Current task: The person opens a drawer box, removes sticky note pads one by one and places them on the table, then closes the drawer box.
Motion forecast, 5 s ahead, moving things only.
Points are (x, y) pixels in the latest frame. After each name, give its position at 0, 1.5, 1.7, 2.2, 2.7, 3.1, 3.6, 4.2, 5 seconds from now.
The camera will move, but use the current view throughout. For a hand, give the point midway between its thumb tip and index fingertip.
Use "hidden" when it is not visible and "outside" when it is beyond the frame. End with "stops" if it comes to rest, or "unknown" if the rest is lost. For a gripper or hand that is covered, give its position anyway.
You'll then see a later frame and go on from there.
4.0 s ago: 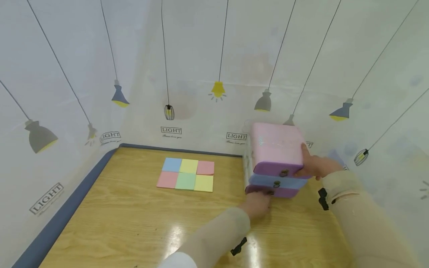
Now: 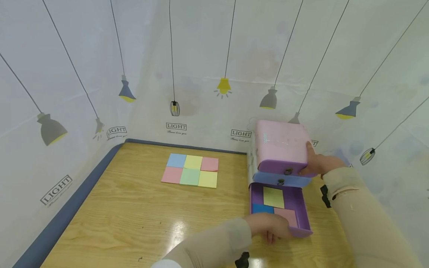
yellow sticky note pad: (273, 197) (276, 198) (276, 198) (278, 200) (278, 200) (278, 201) (280, 204) (280, 203) (263, 198)
left hand: (283, 231) (267, 200) (266, 200) (270, 198) (271, 193) (271, 192) (273, 195) (269, 199) (252, 193)

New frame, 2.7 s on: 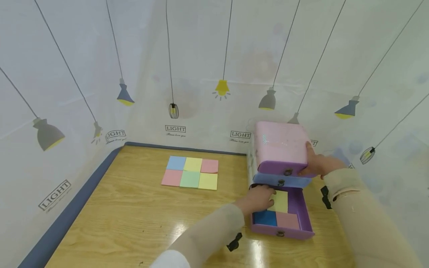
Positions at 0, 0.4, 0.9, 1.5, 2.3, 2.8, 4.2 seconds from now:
yellow sticky note pad: (279, 201) (279, 202) (281, 205) (281, 204) (264, 199) (247, 194) (186, 196)
left hand: (272, 194) (271, 193) (274, 196) (270, 201) (252, 194) (238, 191) (179, 191)

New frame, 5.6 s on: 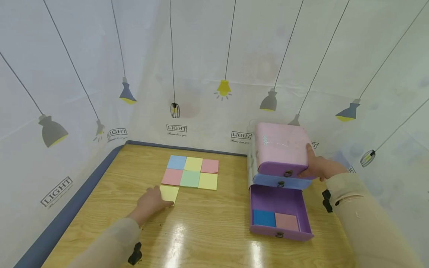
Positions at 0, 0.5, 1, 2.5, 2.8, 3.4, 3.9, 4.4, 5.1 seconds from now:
left hand: (168, 194) (170, 198) (170, 199) (170, 197) (172, 192) (201, 186) (221, 186) (244, 192) (264, 211)

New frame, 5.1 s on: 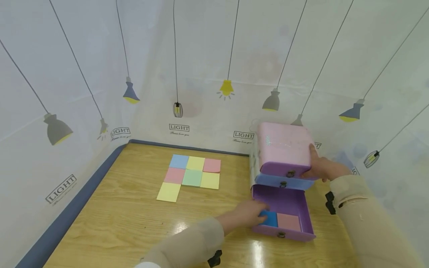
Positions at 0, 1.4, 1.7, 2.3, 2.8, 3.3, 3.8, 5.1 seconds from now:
dark blue sticky note pad: (269, 218) (272, 220) (272, 220) (271, 220) (266, 215) (255, 206) (235, 206) (189, 200)
left hand: (266, 211) (270, 209) (270, 209) (264, 210) (262, 202) (250, 194) (232, 194) (190, 188)

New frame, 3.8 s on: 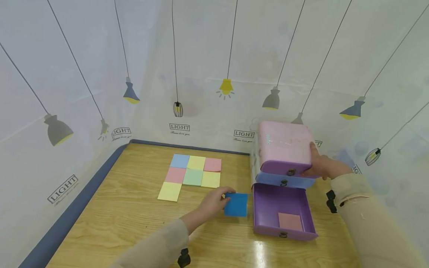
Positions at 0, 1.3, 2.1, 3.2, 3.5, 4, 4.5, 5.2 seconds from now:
dark blue sticky note pad: (236, 205) (190, 199) (193, 201) (191, 196) (191, 194) (191, 194) stops
left hand: (233, 193) (191, 187) (192, 195) (196, 199) (196, 199) (197, 199) (210, 195) (240, 195)

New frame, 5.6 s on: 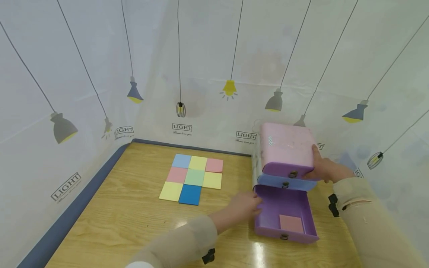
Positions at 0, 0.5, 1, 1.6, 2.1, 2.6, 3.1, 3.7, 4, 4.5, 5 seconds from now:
pink sticky note pad: (292, 224) (292, 224) (292, 224) (294, 224) (295, 225) (295, 227) (289, 225) (277, 212) (268, 206) (247, 201) (228, 203)
left hand: (259, 204) (275, 221) (286, 223) (287, 221) (286, 216) (286, 218) (283, 214) (274, 199) (264, 193) (246, 189) (228, 191)

